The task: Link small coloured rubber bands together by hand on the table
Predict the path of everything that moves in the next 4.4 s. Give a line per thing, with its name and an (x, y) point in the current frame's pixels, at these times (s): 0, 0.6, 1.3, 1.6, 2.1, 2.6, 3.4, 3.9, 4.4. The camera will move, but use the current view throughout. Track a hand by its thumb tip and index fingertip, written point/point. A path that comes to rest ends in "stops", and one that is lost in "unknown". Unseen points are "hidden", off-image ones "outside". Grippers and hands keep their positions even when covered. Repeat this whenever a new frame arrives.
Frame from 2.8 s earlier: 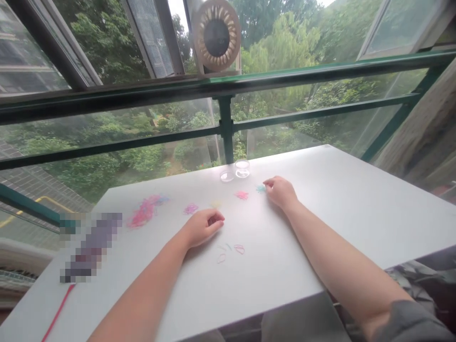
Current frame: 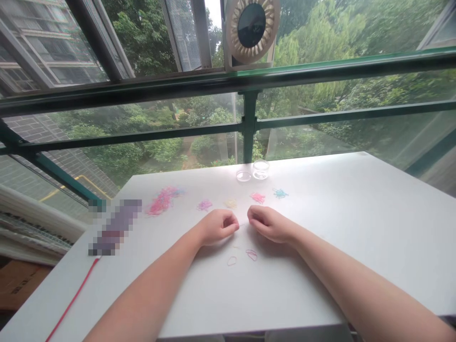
right hand: (254, 224)/(253, 226) (252, 226)/(250, 230) (251, 223)/(251, 226) (250, 221)/(252, 224) (249, 224)/(250, 226) (251, 219)/(253, 224) (259, 220)/(260, 222) (258, 215)/(258, 217) (249, 224)/(251, 225)

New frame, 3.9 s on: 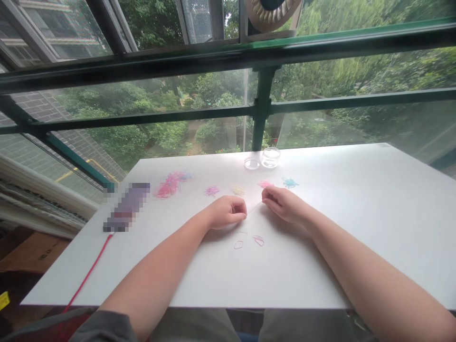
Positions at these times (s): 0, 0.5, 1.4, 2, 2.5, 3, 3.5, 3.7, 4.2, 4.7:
light blue rubber band: (254, 206) (251, 211) (250, 212) (249, 213) (249, 209) (248, 213) (248, 212) (254, 205) (267, 196) (294, 179)
left hand: (244, 218)/(244, 219) (247, 215)/(246, 214) (246, 215)/(243, 216) (242, 217)/(240, 217) (241, 213)/(236, 212) (242, 215)/(239, 215) stops
right hand: (265, 203)/(265, 205) (256, 211)/(257, 213) (256, 212)/(259, 213) (256, 217)/(261, 217) (258, 212)/(266, 213) (258, 217)/(262, 218) (259, 214)/(262, 215) (259, 211)/(264, 213) (270, 197)/(274, 200) (297, 179)/(296, 182)

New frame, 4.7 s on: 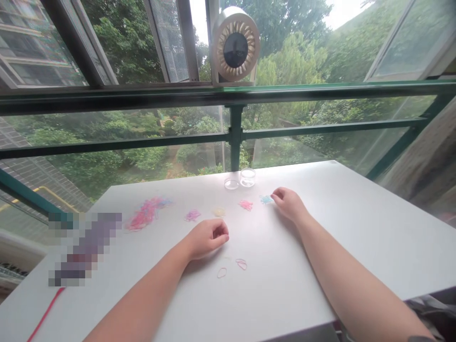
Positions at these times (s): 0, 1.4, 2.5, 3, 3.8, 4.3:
pink rubber band: (242, 264) (242, 264) (241, 259) (242, 252) (232, 243) (242, 242)
left hand: (227, 237)/(225, 239) (230, 240)/(230, 236) (224, 254)/(231, 245) (226, 250)/(230, 248) (230, 245)/(233, 242) (225, 238)/(226, 234)
right hand: (273, 196)/(273, 199) (273, 194)/(271, 194) (247, 262)/(244, 255) (246, 250)/(244, 252) (235, 243)/(236, 247) (247, 224)/(243, 226)

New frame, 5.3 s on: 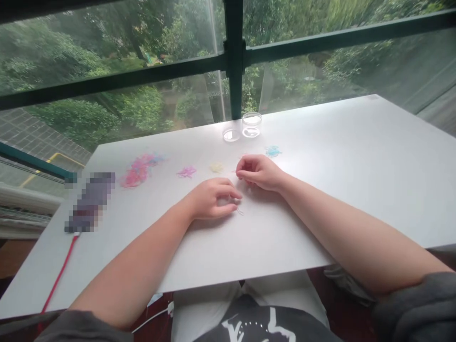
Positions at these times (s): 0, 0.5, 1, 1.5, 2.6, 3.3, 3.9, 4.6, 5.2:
pink rubber band: (235, 173) (235, 171) (235, 174) (231, 184) (230, 184) (228, 186) (229, 184) stops
left hand: (235, 205)/(240, 201) (234, 202)/(234, 207) (224, 203)/(222, 204) (228, 192)/(231, 187) (226, 184)/(228, 189) (225, 183)/(225, 190) (226, 184)/(226, 189) (227, 185)/(227, 187) (226, 184)/(225, 185)
right hand: (237, 176)/(240, 176) (238, 175)/(241, 175) (237, 177)/(240, 177) (236, 186)/(236, 187) (235, 186)/(234, 187) (232, 188)/(232, 186) (235, 184)/(235, 186) stops

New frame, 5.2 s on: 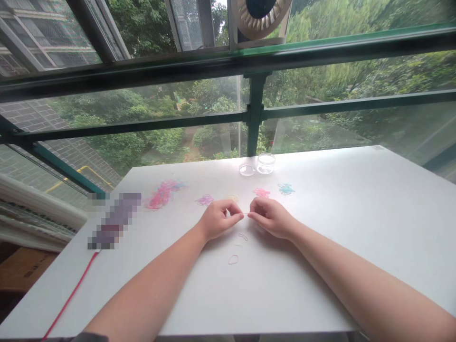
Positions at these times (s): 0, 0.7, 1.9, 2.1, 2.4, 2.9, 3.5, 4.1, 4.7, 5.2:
left hand: (243, 216)/(241, 217) (243, 217)/(239, 217) (240, 221)/(235, 222) (243, 225)/(237, 225) (244, 226)/(238, 227) (241, 226)/(236, 226) (242, 225)/(237, 225) (240, 225)/(236, 225) (246, 224)/(245, 215) (246, 222)/(247, 213)
right hand: (250, 216)/(254, 218) (253, 221)/(256, 221) (261, 214)/(265, 215) (258, 221)/(261, 220) (260, 220)/(263, 219) (262, 214)/(266, 213) (257, 222)/(259, 221) (258, 219)/(260, 218) (255, 221)/(259, 222) (254, 224)/(258, 225)

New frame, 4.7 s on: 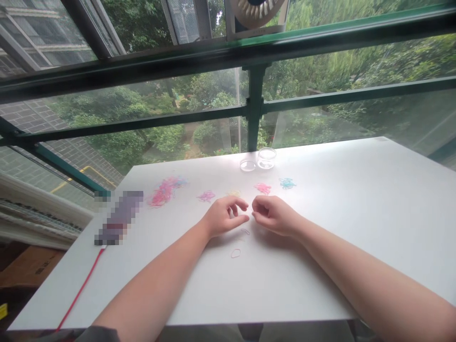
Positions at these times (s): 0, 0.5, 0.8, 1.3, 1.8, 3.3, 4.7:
pink rubber band: (252, 213) (249, 212) (250, 212) (250, 199) (249, 211) (246, 205) (258, 194)
left hand: (247, 219)/(246, 210) (247, 217)/(248, 208) (246, 214)/(245, 215) (235, 204)/(234, 208) (244, 212)/(245, 215) (237, 204)/(235, 207) (242, 209)/(241, 211)
right hand: (257, 216)/(260, 217) (256, 219)/(260, 219) (258, 214)/(261, 214) (267, 197)/(272, 198) (255, 214)/(258, 214) (259, 210)/(263, 209) (264, 195)/(261, 197)

